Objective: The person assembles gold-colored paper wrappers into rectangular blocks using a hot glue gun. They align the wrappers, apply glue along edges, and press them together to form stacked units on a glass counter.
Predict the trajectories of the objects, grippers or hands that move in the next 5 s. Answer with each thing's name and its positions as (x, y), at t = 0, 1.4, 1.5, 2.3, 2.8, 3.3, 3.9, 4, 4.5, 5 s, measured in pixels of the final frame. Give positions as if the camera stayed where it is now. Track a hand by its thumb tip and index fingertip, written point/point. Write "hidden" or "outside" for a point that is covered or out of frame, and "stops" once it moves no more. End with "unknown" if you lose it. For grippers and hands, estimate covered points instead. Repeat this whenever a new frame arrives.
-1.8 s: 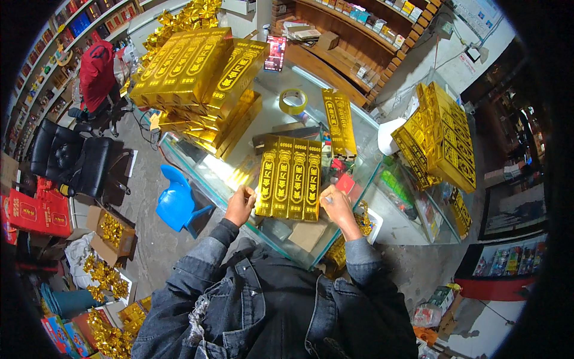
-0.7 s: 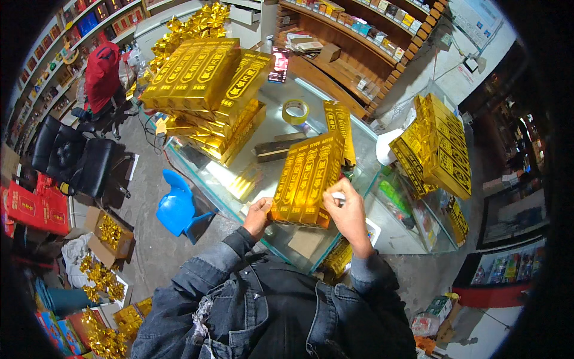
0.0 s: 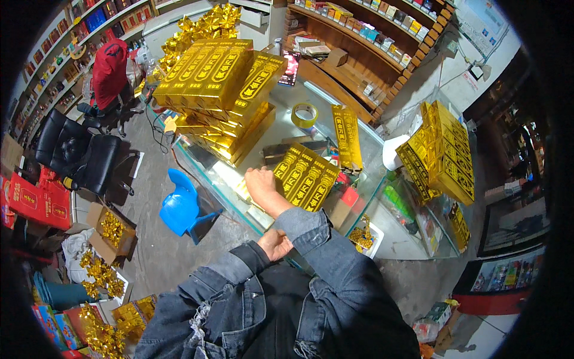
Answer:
gold paper block of four bars: (305, 178) (302, 186) (302, 189) (302, 189) (300, 184) (298, 182) (300, 185) (225, 200) (210, 246) (299, 198)
small white tape roll: hidden hidden hidden (330, 218) (335, 215) (341, 212) hidden hidden hidden hidden
left hand: (285, 223)/(298, 224) (267, 227)/(273, 205) (266, 228)/(273, 205) (274, 223)/(271, 196) (312, 224)/(312, 198) (273, 199)/(271, 191) (262, 248)/(289, 229) (260, 246)/(283, 234) (261, 241)/(269, 243) (275, 238)/(287, 219)
right hand: (251, 179)/(253, 178) (278, 187)/(284, 186) (304, 197)/(309, 197) (323, 216)/(329, 212) (322, 216)/(326, 213) (330, 208)/(333, 205) (376, 281)/(381, 274) (395, 295)/(396, 289) (422, 347)/(417, 344) (426, 250)/(429, 244)

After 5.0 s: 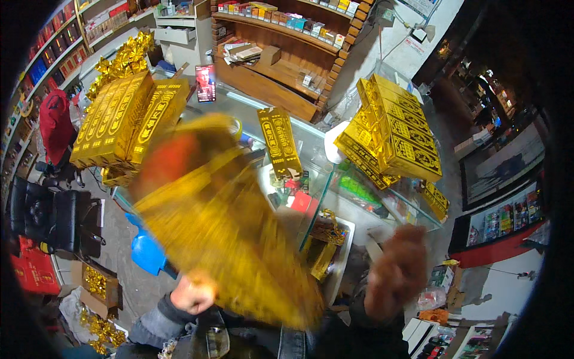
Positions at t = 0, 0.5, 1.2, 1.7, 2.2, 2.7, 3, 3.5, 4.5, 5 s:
gold paper block of four bars: (229, 229) (234, 218) (233, 213) (230, 216) (230, 216) (230, 216) (232, 220) (234, 219) (250, 242) (257, 240)
small white tape roll: hidden (349, 250) (329, 243) (300, 211) (281, 191) (278, 197) (281, 199) (281, 197) hidden hidden
left hand: (209, 279)/(221, 254) (221, 238)/(199, 213) (287, 256)/(276, 231) (259, 234)/(256, 229) (200, 198)/(195, 199) (205, 204)/(202, 205) (213, 201)/(206, 205) (277, 226)/(268, 194) (238, 247)/(215, 222) (251, 262)/(229, 233)
right hand: (378, 271)/(380, 263) (333, 239)/(336, 239) (310, 235)/(311, 233) (277, 233)/(276, 228) (275, 190)/(280, 185) (272, 196)/(277, 192) (271, 198)/(275, 196) (271, 198)/(277, 194) (209, 207)/(213, 203) (265, 214)/(270, 209)

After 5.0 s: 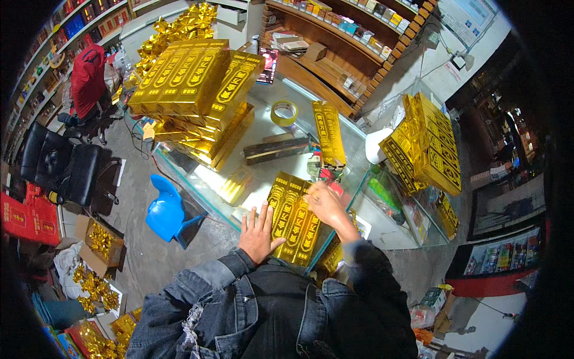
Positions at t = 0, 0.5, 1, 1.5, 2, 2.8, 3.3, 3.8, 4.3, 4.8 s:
gold paper block of four bars: (293, 220) (293, 220) (293, 220) (285, 211) (277, 222) (326, 263) (322, 270) (313, 227) (287, 216) (287, 216)
small white tape roll: hidden hidden hidden hidden (326, 216) hidden hidden (361, 199) (346, 189) (350, 175)
right hand: (307, 196)/(311, 192) (329, 213)/(335, 209) (323, 214)/(328, 210) (320, 210)/(326, 209) (314, 213)/(316, 208) (388, 328)/(388, 332) (391, 358)/(392, 345) (350, 199)/(358, 188) (296, 210)/(294, 197) (310, 202)/(309, 199)

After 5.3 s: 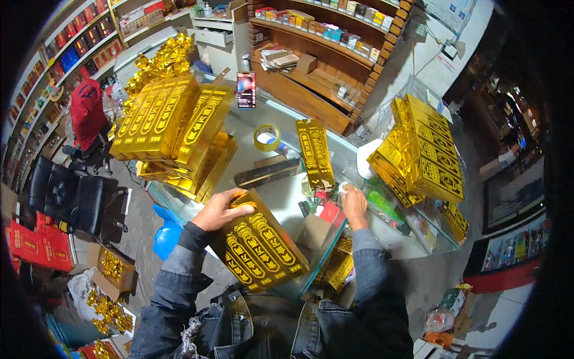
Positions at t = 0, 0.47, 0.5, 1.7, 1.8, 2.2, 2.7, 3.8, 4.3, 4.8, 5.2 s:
gold paper block of four bars: (256, 242) (263, 242) (264, 237) (319, 168) stops
small white tape roll: (343, 188) (349, 174) stops
thick gold paper block: (154, 118) (154, 118) (154, 118) (165, 117) (162, 121) (282, 263) (249, 222) stops
flatter gold paper block: (205, 123) (205, 123) (205, 123) (210, 120) (210, 125) (251, 211) (232, 198) stops
black and orange hot glue gun: hidden hidden hidden hidden hidden hidden hidden (133, 136) (108, 145) (275, 243) (319, 246)
left hand: (252, 210)/(249, 198) (253, 200)/(243, 180) (248, 199)/(233, 176) (129, 134)/(135, 129) (129, 141)/(133, 132) (231, 268)/(231, 241) (214, 229)/(201, 215) (135, 144)/(126, 145) (111, 158)/(109, 158) (239, 270)/(233, 247) (147, 174)/(149, 179)
right hand: (342, 194)/(346, 189) (278, 220)/(285, 206) (283, 217)/(289, 204) (206, 136)/(218, 136) (205, 153)/(223, 141) (301, 287)/(307, 265) (284, 269)/(287, 274) (282, 297)/(280, 302) (262, 276)/(262, 279) (250, 257)/(247, 236) (303, 262)/(291, 238)

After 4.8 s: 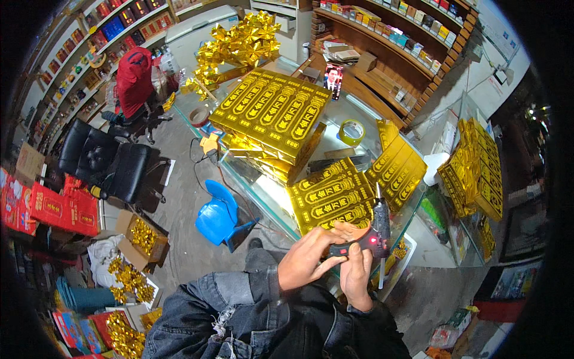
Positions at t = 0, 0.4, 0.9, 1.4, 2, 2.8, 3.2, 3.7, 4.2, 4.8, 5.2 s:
thick gold paper block: (334, 203) (334, 203) (334, 203) (334, 203) (334, 203) (334, 203) (334, 203) (334, 203) (351, 221) (308, 194) (346, 201)
black and orange hot glue gun: (377, 233) (408, 239) (447, 250) (502, 279) hidden (480, 303) (460, 258) (458, 246) (407, 186) (399, 242) (408, 261)
yellow power socket: (209, 143) (200, 150) (211, 219) (369, 317) (433, 232) (402, 197) (406, 199) (411, 202) stops
left hand: (337, 257)/(337, 234) (208, 148)/(208, 154) (219, 237)/(216, 233) (349, 323)/(342, 312) (428, 251)/(418, 244) (400, 202)/(402, 205) (410, 220)/(411, 214) (406, 247)/(414, 235) (329, 266)/(341, 242) (287, 235)/(279, 222) (314, 233)/(331, 225)
right hand: (355, 245)/(346, 225) (397, 252)/(381, 231) (444, 272)/(428, 249) (497, 297)/(493, 271) unknown

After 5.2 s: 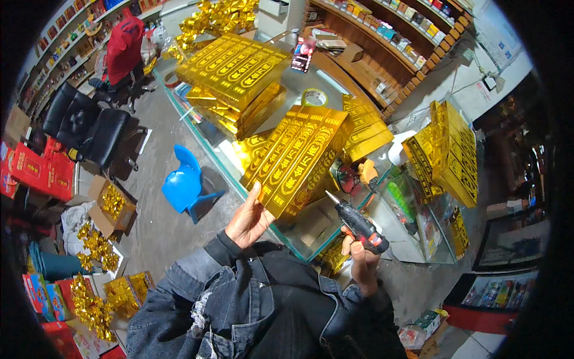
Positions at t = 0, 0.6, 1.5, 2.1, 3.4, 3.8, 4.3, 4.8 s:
thick gold paper block: (298, 162) (306, 174) (306, 174) (305, 174) (303, 170) (301, 166) (302, 161) (302, 156)
black and orange hot glue gun: (359, 227) (392, 171) (393, 170) (392, 172) (369, 181) (361, 188) (355, 192) (350, 194)
left hand: (256, 185)/(277, 181) (261, 194)/(282, 194) (261, 196)/(282, 195) (261, 196)/(282, 196) (261, 196)/(281, 195) (259, 191)/(280, 191) (260, 189)/(281, 187) (260, 185)/(281, 184)
right hand: (354, 239)/(349, 224) (386, 187)/(380, 184) (389, 184)/(384, 178) (386, 186)/(380, 183) (363, 199)/(369, 187) (354, 206)/(359, 195) (348, 211)/(353, 199) (343, 214)/(344, 203)

